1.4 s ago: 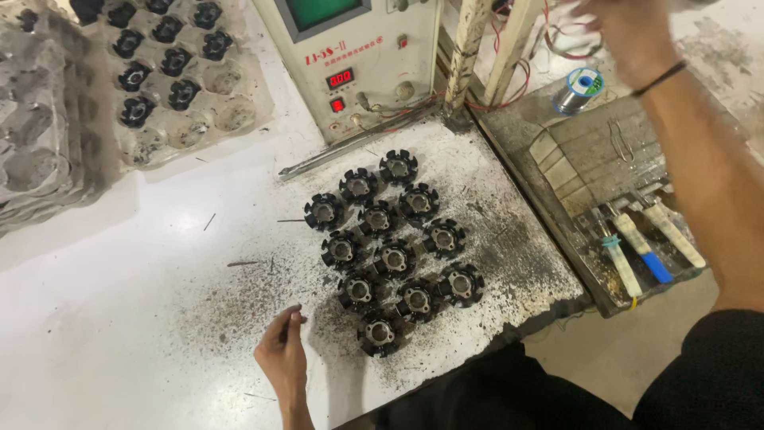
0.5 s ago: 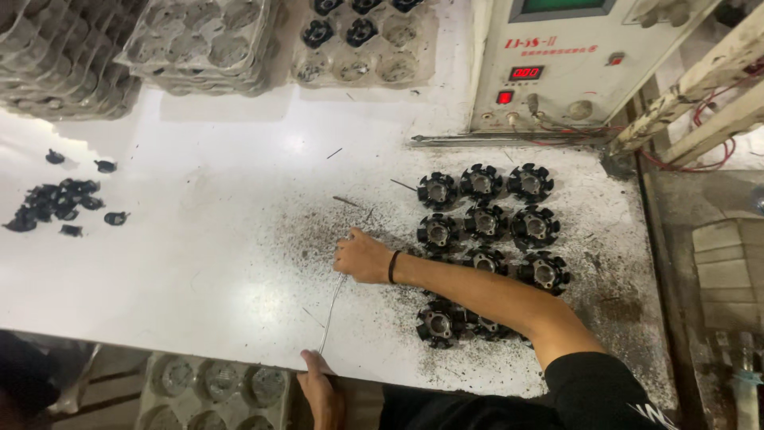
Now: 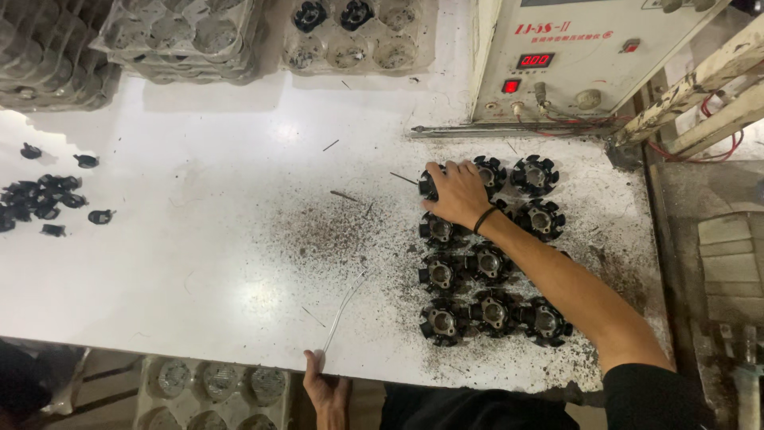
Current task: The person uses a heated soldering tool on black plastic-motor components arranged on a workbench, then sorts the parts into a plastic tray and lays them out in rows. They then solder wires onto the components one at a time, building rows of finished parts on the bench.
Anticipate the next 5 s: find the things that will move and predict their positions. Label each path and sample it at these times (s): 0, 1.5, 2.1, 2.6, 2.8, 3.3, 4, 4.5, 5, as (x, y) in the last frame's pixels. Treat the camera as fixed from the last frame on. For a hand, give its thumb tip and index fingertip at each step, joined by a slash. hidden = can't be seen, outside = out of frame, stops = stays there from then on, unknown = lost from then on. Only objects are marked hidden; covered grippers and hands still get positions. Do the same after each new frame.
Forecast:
black round stator: (437, 183) (433, 209) (424, 152) (393, 7) outside (302, 54) stops
black round stator: (439, 229) (426, 214) (418, 160) (392, 15) (392, 2) (396, 14) stops
black round stator: (439, 274) (419, 218) (412, 166) (392, 55) stops
black round stator: (443, 321) (382, 135) (348, 53) stops
black round stator: (487, 174) (487, 174) hidden hidden hidden hidden (480, 176) (482, 210) (476, 225)
black round stator: (487, 206) (487, 206) (487, 206) (487, 206) (487, 206) (487, 206) (487, 206) (481, 218) (475, 231)
clear plastic tray: (212, 395) (212, 395) (212, 395) (212, 395) (212, 395) (212, 395) (212, 395) (200, 426) (213, 403)
left hand: (306, 349)/(324, 342) (406, 156)/(385, 141) (352, 75)/(329, 49) (318, 129)/(295, 115) (318, 129)/(295, 115) (313, 126)/(291, 113) (335, 189)/(330, 183) (273, 368)/(252, 370) (290, 360)/(283, 365)
right hand: (425, 203)/(435, 169) (434, 248)/(444, 216) (411, 189)/(417, 152) (367, 42)/(388, 13) (356, 17)/outside (323, 83)/(314, 82) (461, 196)/(478, 166) (468, 244)/(491, 218) (464, 252)/(481, 228)

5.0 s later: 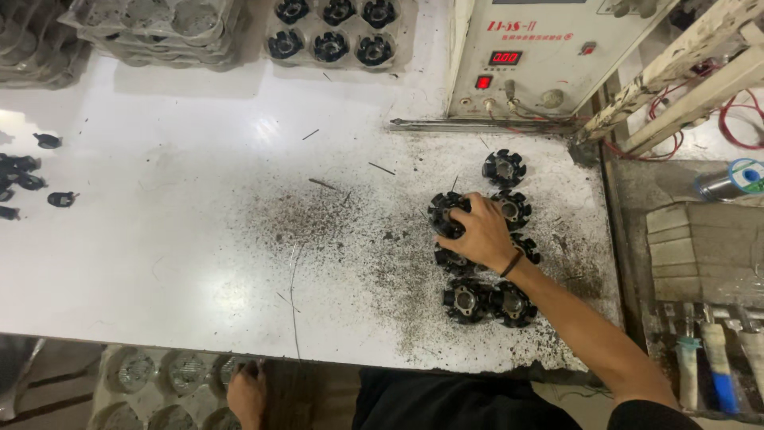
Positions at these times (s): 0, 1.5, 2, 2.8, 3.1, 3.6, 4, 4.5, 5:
black round stator: (450, 214) (452, 220) (410, 243) (360, 190) (347, 162) stops
black round stator: (449, 221) (442, 227) (397, 251) (376, 217) (369, 206) stops
black round stator: (454, 257) (443, 235) (400, 261) (397, 255) stops
black round stator: (466, 300) (466, 300) (466, 306) (421, 272) (326, 229) (319, 234) stops
black round stator: (504, 168) (504, 168) (504, 168) (504, 168) (504, 168) (501, 169) (510, 203) (518, 207) (515, 225)
black round stator: (511, 209) (511, 209) (511, 209) (511, 209) (511, 209) (511, 209) (508, 215) (512, 215) (508, 233)
black round stator: (524, 250) (524, 250) (524, 250) (524, 250) (524, 250) (524, 250) (524, 250) (524, 250) (496, 240)
black round stator: (513, 305) (513, 305) (513, 305) (513, 305) (513, 305) (517, 304) (502, 298) (354, 280) (320, 285)
clear plastic tray: (179, 392) (264, 279) (271, 263) stops
left hand: (262, 350)/(255, 355) (406, 301)/(410, 276) (468, 339)/(471, 316) (428, 290)/(408, 274) (340, 240)/(323, 231) (501, 327)/(504, 297) (505, 330)/(493, 305) (368, 296)/(348, 291) (367, 314)/(340, 289)
right hand: (438, 240)/(454, 218) (442, 257)/(452, 228) (408, 277)/(409, 247) (356, 224)/(366, 195) (373, 180)/(373, 176) (486, 187)/(503, 169) (495, 225)/(516, 205) (500, 239)/(522, 224) (495, 264)/(511, 235)

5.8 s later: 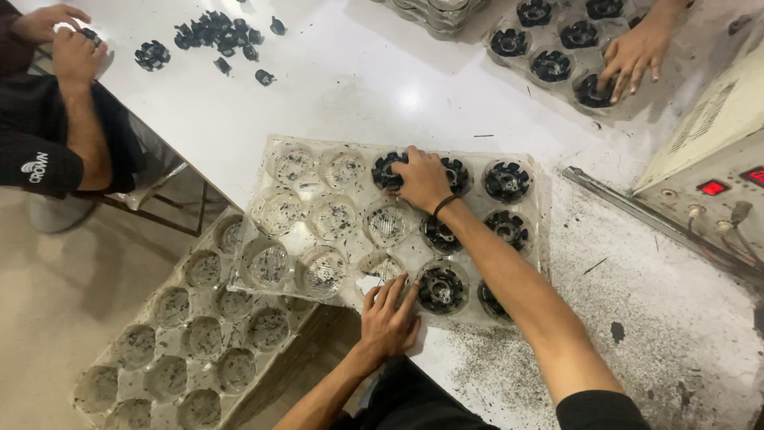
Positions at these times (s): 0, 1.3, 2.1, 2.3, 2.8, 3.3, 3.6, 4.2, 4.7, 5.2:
black round stator: (506, 182) (506, 182) (510, 155) (564, 114) outside (633, 10) (635, 11) (635, 11) (635, 11) (654, 7)
black round stator: (506, 231) (506, 231) (500, 206) (547, 163) (644, 33) (606, 53) (624, 52) (624, 52) (624, 52) (632, 49)
black round stator: (494, 299) (494, 299) (496, 271) (539, 232) (609, 74) hidden hidden hidden hidden hidden
black round stator: (439, 233) (439, 233) (442, 197) (482, 151) outside (559, 18) (575, 9) (575, 9) (575, 9) outside
black round stator: (392, 168) (382, 201) (383, 173) (418, 119) outside outside outside outside outside outside
black round stator: (388, 174) (398, 155) (404, 135) (441, 88) outside outside outside outside outside outside
black round stator: (451, 176) (451, 176) (457, 153) (501, 105) outside outside outside outside outside outside
black round stator: (441, 288) (441, 288) (438, 250) (482, 200) (571, 25) (539, 47) (568, 44) (568, 44) (568, 44) (594, 31)
clear plastic tray: (386, 223) (379, 201) (375, 167) (409, 114) outside outside outside outside outside outside
left hand: (416, 318)/(415, 282) (357, 284)/(368, 248) (305, 188)/(313, 180) (347, 109)/(352, 104) outside (467, 47)/(448, 12) (448, 192)/(443, 159) (393, 297)/(375, 263) (504, 42)/(461, 10) (510, 22)/outside
right hand: (380, 196)/(396, 173) (503, 223)/(516, 223) (502, 203)/(523, 195) (551, 157)/(575, 147) (660, 1)/outside (553, 69)/(584, 36) (570, 72)/(574, 77) (427, 240)/(416, 217) (448, 228)/(452, 199) (449, 223)/(453, 194)

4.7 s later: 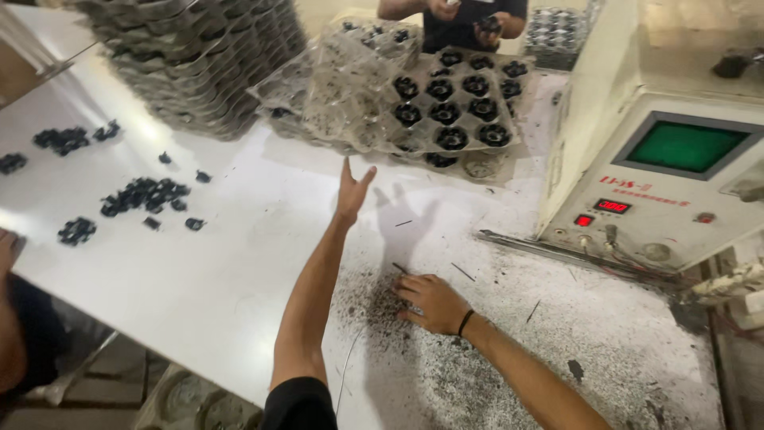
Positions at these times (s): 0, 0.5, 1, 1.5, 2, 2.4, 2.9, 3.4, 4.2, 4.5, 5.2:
black round stator: (483, 109) (489, 107) (493, 96) hidden hidden hidden hidden hidden hidden hidden hidden
black round stator: (493, 135) (489, 134) (506, 117) hidden hidden hidden hidden hidden hidden hidden hidden
black round stator: (444, 112) (451, 107) (456, 102) hidden hidden hidden hidden hidden hidden hidden hidden
black round stator: (407, 113) (411, 104) (420, 103) hidden hidden hidden hidden hidden hidden hidden hidden
black round stator: (441, 90) (454, 82) (450, 78) hidden hidden hidden hidden hidden hidden hidden hidden
black round stator: (451, 139) (452, 132) (465, 123) hidden hidden hidden hidden hidden hidden hidden hidden
clear plastic tray: (403, 110) (405, 98) (422, 119) stops
pile of small black bobbins: (146, 196) (146, 196) (146, 196) (146, 196) (146, 196) (146, 196) (357, 246) (393, 275) (554, 343) (640, 375) (650, 360)
left hand: (385, 155)/(349, 139) (388, 139)/(360, 105) (300, 409)/(251, 408) (330, 383)/(269, 371) (317, 272)/(286, 256) (277, 225)/(236, 215) (370, 188)/(365, 175) (396, 294)/(370, 247) (561, 366)/(537, 305) (645, 408)/(623, 339) (565, 380)/(588, 345)
right hand: (394, 315)/(391, 286) (393, 311)/(390, 282) (396, 310)/(393, 286) (366, 378)/(353, 338) (381, 331)/(381, 294) (388, 266)/(411, 217) (387, 249)/(407, 209) (383, 250)/(386, 219) (535, 317)/(530, 290) (614, 346)/(611, 312) (583, 393)/(598, 353)

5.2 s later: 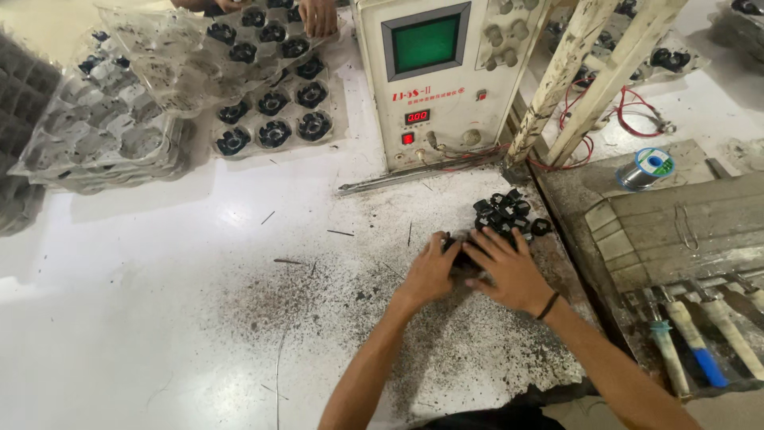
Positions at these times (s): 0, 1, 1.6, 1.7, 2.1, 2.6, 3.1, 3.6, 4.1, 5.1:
small black bobbin: (449, 244) (413, 248) (407, 254) (409, 257) (411, 265) (409, 261) (407, 257) (410, 257) (401, 253) (403, 255)
small black bobbin: hidden (438, 271) (426, 290) (427, 290) (416, 285) (414, 272) (413, 272) stops
small black bobbin: hidden hidden (459, 260) (459, 260) (459, 260) (453, 264) (417, 290) (417, 284) (409, 281) (410, 283)
small black bobbin: hidden hidden hidden hidden hidden hidden (480, 261) (436, 293) (415, 297) (413, 292)
left hand: (456, 274)/(459, 237) (415, 255)/(414, 242) (403, 262)/(407, 250) (405, 265)/(412, 246) (409, 268)/(421, 257) (415, 283)/(425, 261) (414, 281)/(425, 262) (418, 297)/(424, 265) (410, 291)/(417, 257) (414, 308)/(419, 257)
right hand: (469, 276)/(467, 240) (433, 279)/(439, 262) (442, 296)/(428, 280) (444, 298)/(432, 283) (424, 293)/(426, 288) (450, 275)/(449, 267) (422, 291)/(429, 291) (446, 295)/(447, 290) (419, 306)/(427, 310) (435, 318)/(446, 311)

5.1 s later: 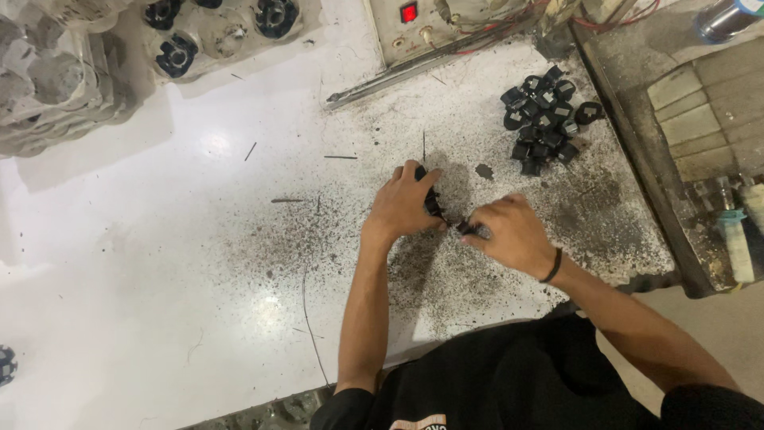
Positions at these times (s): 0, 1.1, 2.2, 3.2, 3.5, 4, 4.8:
small black bobbin: (466, 227) (447, 233) stops
small black bobbin: hidden (488, 195) (452, 244) stops
small black bobbin: hidden hidden (511, 198) (458, 265) stops
small black bobbin: hidden hidden (537, 155) (541, 153) (503, 211) (467, 283) (468, 280)
small black bobbin: hidden hidden hidden hidden (529, 135) (529, 135) (506, 169)
left hand: (440, 232)/(439, 172) (445, 250)/(445, 163) (450, 259)/(451, 250) (450, 258)/(453, 250) (457, 276)/(457, 266) (455, 274)/(459, 266) (465, 291)/(465, 282)
right hand: (464, 238)/(475, 229) (485, 206)/(489, 195) (515, 204)/(514, 198) (531, 183)/(527, 175) (516, 211)/(506, 204) (481, 295)/(483, 288) (520, 168)/(504, 160)

